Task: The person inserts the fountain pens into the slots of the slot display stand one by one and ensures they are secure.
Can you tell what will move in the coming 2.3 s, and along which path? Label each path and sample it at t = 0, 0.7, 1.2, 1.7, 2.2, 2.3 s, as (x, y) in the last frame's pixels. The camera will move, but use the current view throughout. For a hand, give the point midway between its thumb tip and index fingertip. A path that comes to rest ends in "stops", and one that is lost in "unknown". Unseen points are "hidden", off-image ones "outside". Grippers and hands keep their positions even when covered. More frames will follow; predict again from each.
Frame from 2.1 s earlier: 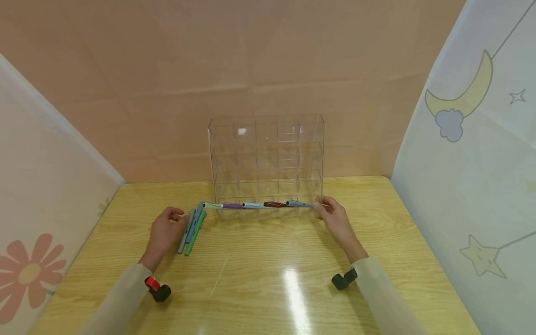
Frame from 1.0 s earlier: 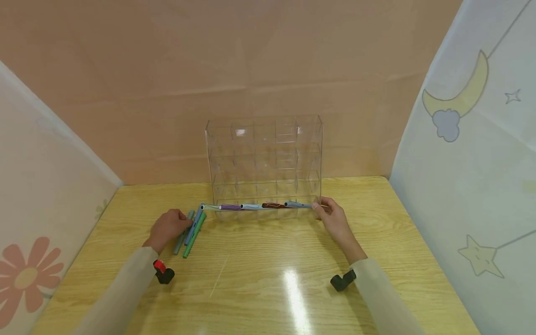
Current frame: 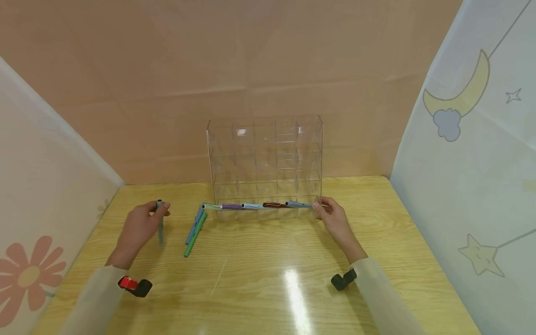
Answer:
gray-teal fountain pen: (160, 221) (166, 206) (195, 191) (236, 185) (265, 177) (271, 176)
left hand: (167, 208) (162, 193) (188, 180) (232, 175) (263, 168) (268, 168)

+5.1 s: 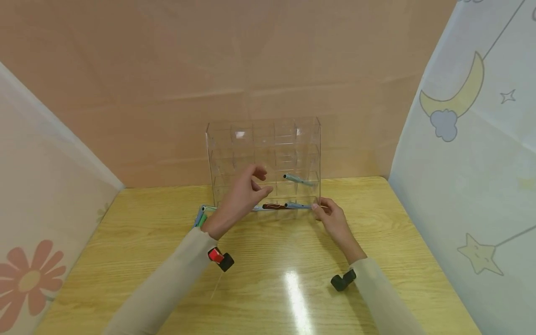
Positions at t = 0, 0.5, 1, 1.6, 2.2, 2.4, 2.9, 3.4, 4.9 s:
blue fountain pen: (198, 220) (198, 220) (198, 220) (198, 220) (194, 227) (194, 227) (194, 227) (192, 227) (166, 216)
left hand: (273, 183) (239, 208) (190, 214) (192, 212) (201, 210) (202, 211) (201, 211) (199, 211) (161, 199)

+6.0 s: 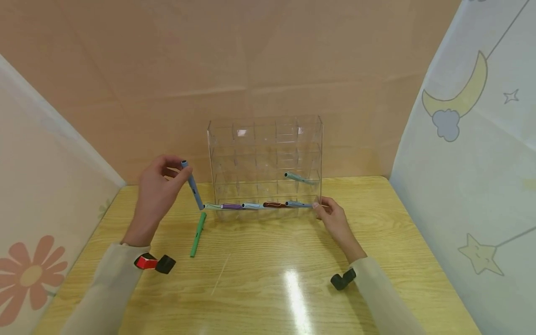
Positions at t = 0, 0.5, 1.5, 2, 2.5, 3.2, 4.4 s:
blue fountain pen: (193, 185) (217, 183) (257, 177) (265, 168) (266, 163) (269, 164) (275, 173)
left hand: (189, 165) (215, 163) (259, 159) (265, 152) (263, 150) (265, 155) (273, 167)

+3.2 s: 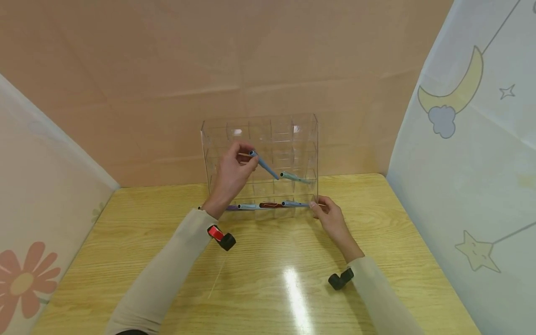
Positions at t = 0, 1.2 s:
left hand: (260, 155) (268, 167)

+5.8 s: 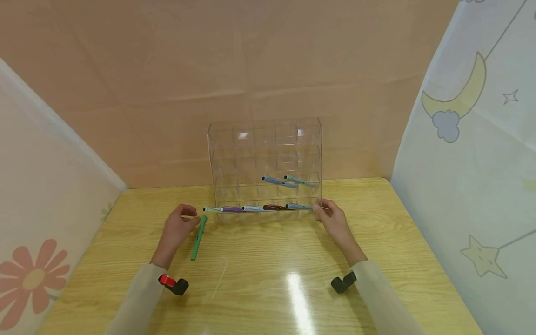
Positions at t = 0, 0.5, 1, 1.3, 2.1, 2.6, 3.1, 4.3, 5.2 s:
green fountain pen: (198, 237) (198, 237) (199, 237) (200, 238) (198, 237) (192, 236) (191, 235) (182, 234) (181, 222)
left hand: (199, 216) (201, 216) (203, 219) (205, 218) (205, 221) (202, 218) (200, 217) (185, 219) (183, 210)

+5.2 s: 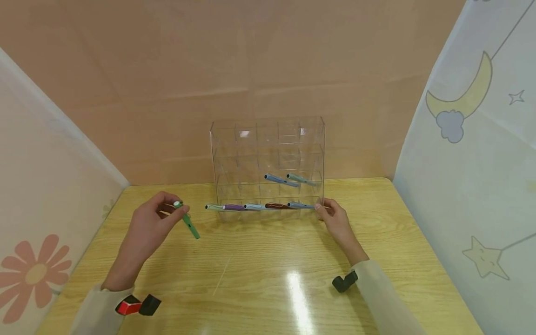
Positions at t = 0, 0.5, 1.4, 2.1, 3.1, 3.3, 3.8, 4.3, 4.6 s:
green fountain pen: (188, 220) (200, 206) (225, 184) (239, 177) (250, 167) (252, 167) (256, 168) (258, 170) (259, 172)
left hand: (185, 207) (198, 194) (223, 172) (235, 167) (246, 156) (248, 156) (255, 160) stops

